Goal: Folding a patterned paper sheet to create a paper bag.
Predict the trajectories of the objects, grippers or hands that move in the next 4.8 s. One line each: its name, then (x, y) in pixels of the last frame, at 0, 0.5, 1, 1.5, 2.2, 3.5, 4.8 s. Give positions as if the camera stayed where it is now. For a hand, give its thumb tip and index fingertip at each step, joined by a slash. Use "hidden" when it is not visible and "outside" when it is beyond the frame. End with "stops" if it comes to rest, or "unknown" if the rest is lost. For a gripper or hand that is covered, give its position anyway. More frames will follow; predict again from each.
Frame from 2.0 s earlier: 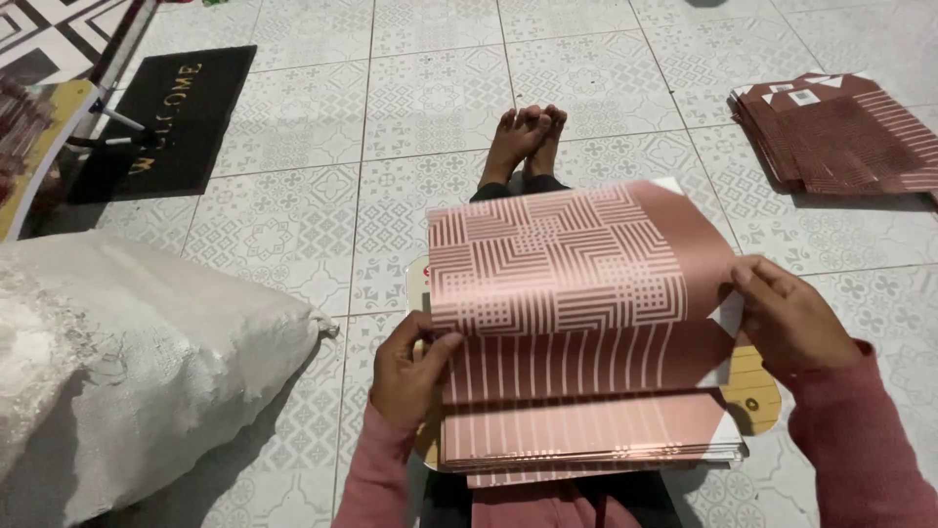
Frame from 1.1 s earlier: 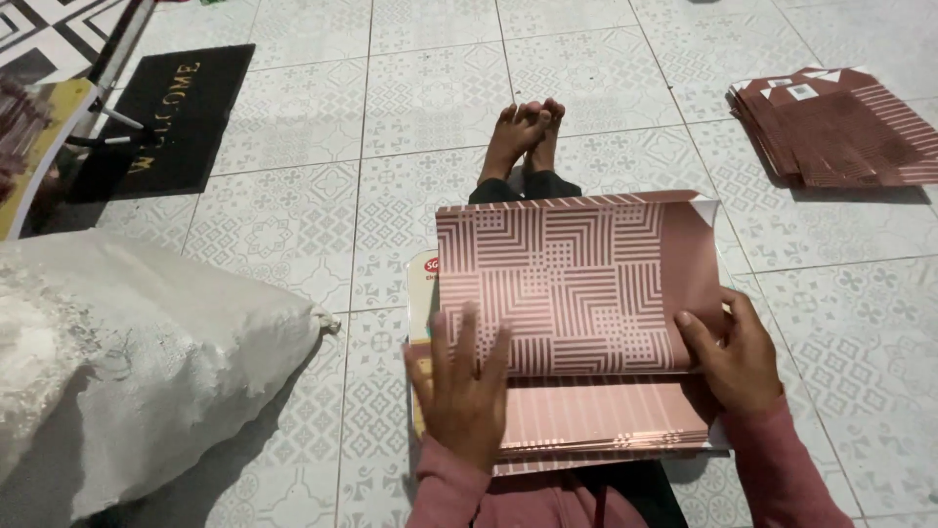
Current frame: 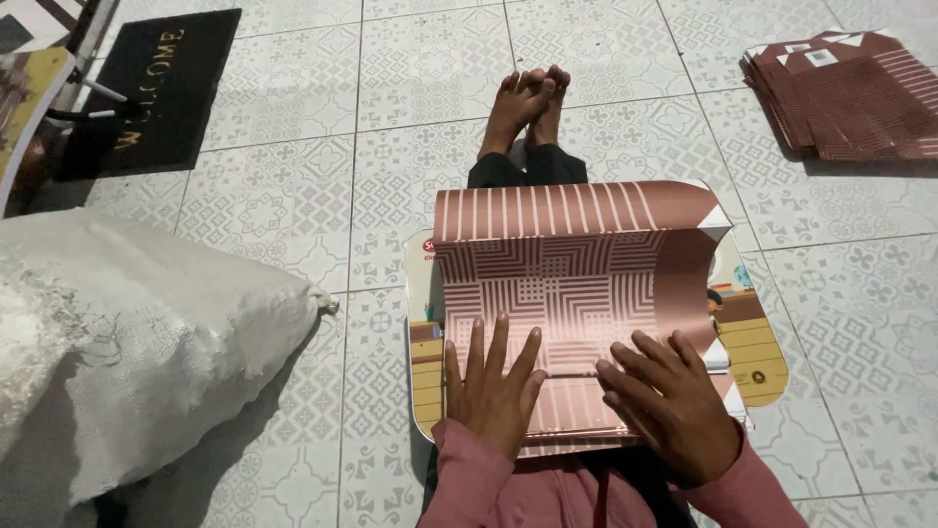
left hand: (541, 374)/(537, 331) (545, 377)/(536, 331) (553, 404)/(548, 359) (550, 404)/(549, 358) (548, 405)/(549, 359) (453, 379)/(462, 357) (454, 379)/(463, 358)
right hand: (609, 395)/(602, 369) (612, 390)/(606, 371) (576, 417)/(570, 382) (588, 418)/(591, 378) (700, 399)/(700, 374) (518, 406)/(506, 389) (693, 399)/(681, 377)

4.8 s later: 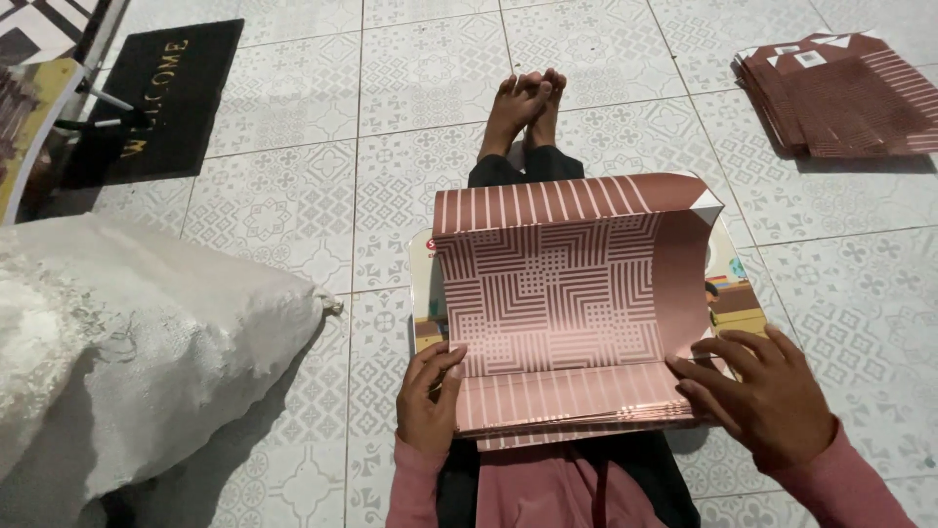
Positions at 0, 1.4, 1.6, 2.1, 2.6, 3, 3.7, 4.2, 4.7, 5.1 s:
pink patterned paper bag sheet: (575, 293) (580, 290) (579, 291) (579, 288) (578, 322) stops
left hand: (456, 369)/(464, 349) (459, 367)/(465, 348) (451, 366)/(466, 345) (505, 362)/(514, 328) (601, 404)/(590, 347) (597, 403)/(581, 369) (596, 404)/(588, 356) (594, 402)/(575, 384) (595, 401)/(578, 364) (598, 401)/(587, 348)
right hand: (687, 383)/(675, 363) (501, 392)/(479, 383) (504, 373)/(477, 366) (604, 370)/(588, 346) (606, 472)/(599, 447) (551, 338)/(540, 288) (519, 266)/(505, 239) (457, 272)/(443, 245) (488, 274)/(475, 243) (585, 255)/(573, 225)

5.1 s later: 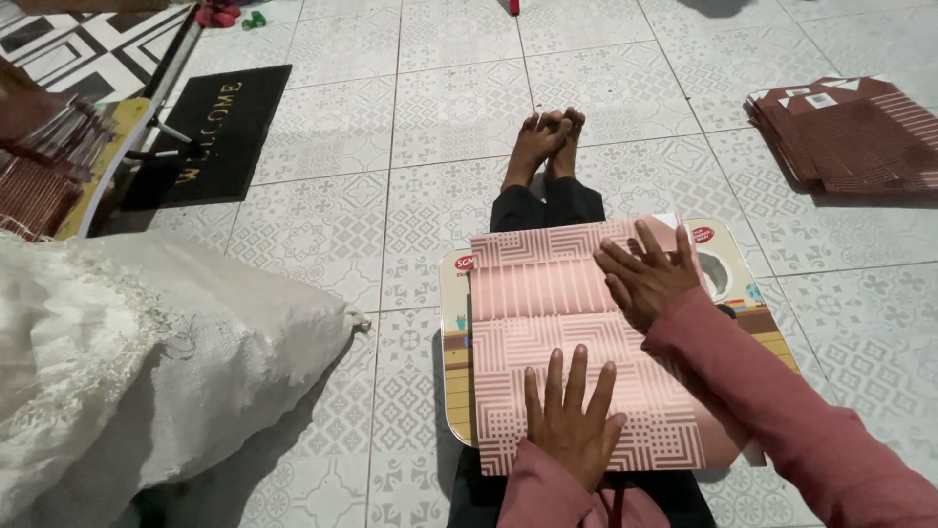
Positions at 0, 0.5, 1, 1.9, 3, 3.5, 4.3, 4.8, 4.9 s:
pink patterned paper bag sheet: (598, 342) (600, 345) (602, 345) (598, 343) (599, 343) (601, 343) (616, 326) (603, 284) (609, 280)
left hand: (622, 418)/(612, 365) (621, 418)/(613, 367) (622, 419)/(614, 368) (622, 417)/(605, 383) (621, 418)/(610, 366) (625, 419)/(613, 367) (570, 382)/(525, 339) (557, 362)/(521, 322) (559, 361)/(526, 320)
right hand: (608, 280)/(596, 251) (680, 264)/(666, 221) (670, 238)/(680, 206) (522, 286)/(524, 268) (634, 252)/(641, 260) (706, 238)/(709, 242) (681, 224)/(672, 235) (713, 266)/(710, 258) (714, 288)/(698, 286)

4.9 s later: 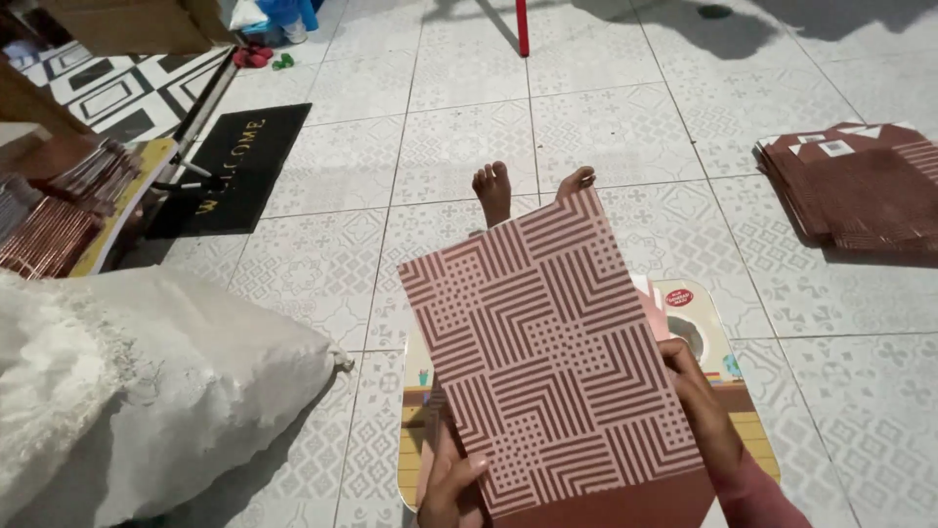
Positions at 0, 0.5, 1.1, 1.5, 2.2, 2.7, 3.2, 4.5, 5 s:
pink patterned paper bag sheet: (550, 359) (527, 386) (536, 402) (537, 402) (531, 402) (542, 412) (541, 414) (546, 416) (535, 411)
left hand: (482, 449)/(467, 393) (469, 424)/(463, 396) (474, 435)/(440, 383) (479, 437)/(446, 388) (483, 435)/(449, 388) (492, 434)/(462, 388) (487, 434)/(473, 392) (487, 430)/(480, 395) (474, 425)/(479, 397)
right hand: (659, 376)/(645, 371) (601, 402)/(592, 388) (595, 411)/(612, 363) (596, 412)/(615, 357) (595, 413)/(625, 351) (541, 437)/(502, 411) (497, 415)/(479, 373) (501, 435)/(488, 393) (507, 506)/(483, 467)

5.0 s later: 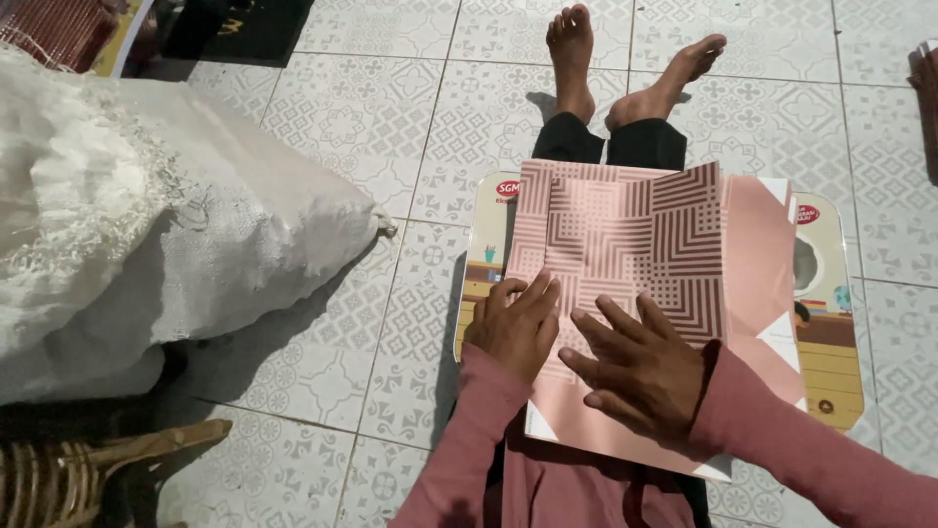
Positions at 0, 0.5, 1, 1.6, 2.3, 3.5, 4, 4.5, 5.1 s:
pink patterned paper bag sheet: (630, 311) (636, 303) (635, 307) (643, 291) (641, 295) (641, 298) (634, 303) (635, 298) (635, 296)
left hand: (551, 315)/(559, 287) (550, 314)/(559, 288) (550, 314)/(562, 286) (554, 293)/(565, 262) (568, 290)/(564, 265) (563, 297)/(571, 274) (597, 296)/(567, 264) (622, 307)/(616, 264) (613, 307)/(611, 265)
right hand: (588, 400)/(564, 358) (575, 451)/(556, 422) (604, 447)/(563, 428) (620, 400)/(574, 366) (598, 325)/(580, 310) (589, 372)/(577, 332) (600, 455)/(569, 423) (650, 354)/(645, 308) (650, 291)/(651, 253)

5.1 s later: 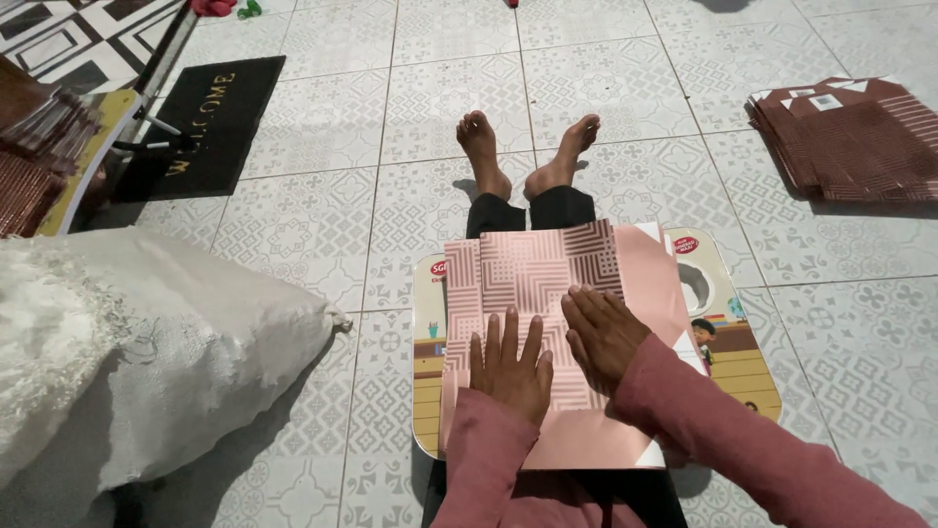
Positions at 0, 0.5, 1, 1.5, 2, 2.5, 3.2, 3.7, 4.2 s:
left hand: (546, 356)/(536, 319) (545, 356)/(536, 319) (547, 357)/(536, 319) (609, 391)/(605, 343) (607, 383)/(611, 347) (618, 350)/(610, 309) (615, 356)/(605, 322) (619, 351)/(606, 320) (624, 357)/(607, 291)
right hand: (571, 335)/(564, 302) (569, 298)/(565, 266) (573, 272)/(581, 234) (602, 269)/(618, 236) (609, 256)/(608, 254) (606, 257)/(606, 247) (579, 294)/(577, 281) (594, 280)/(576, 244) (617, 352)/(587, 320)

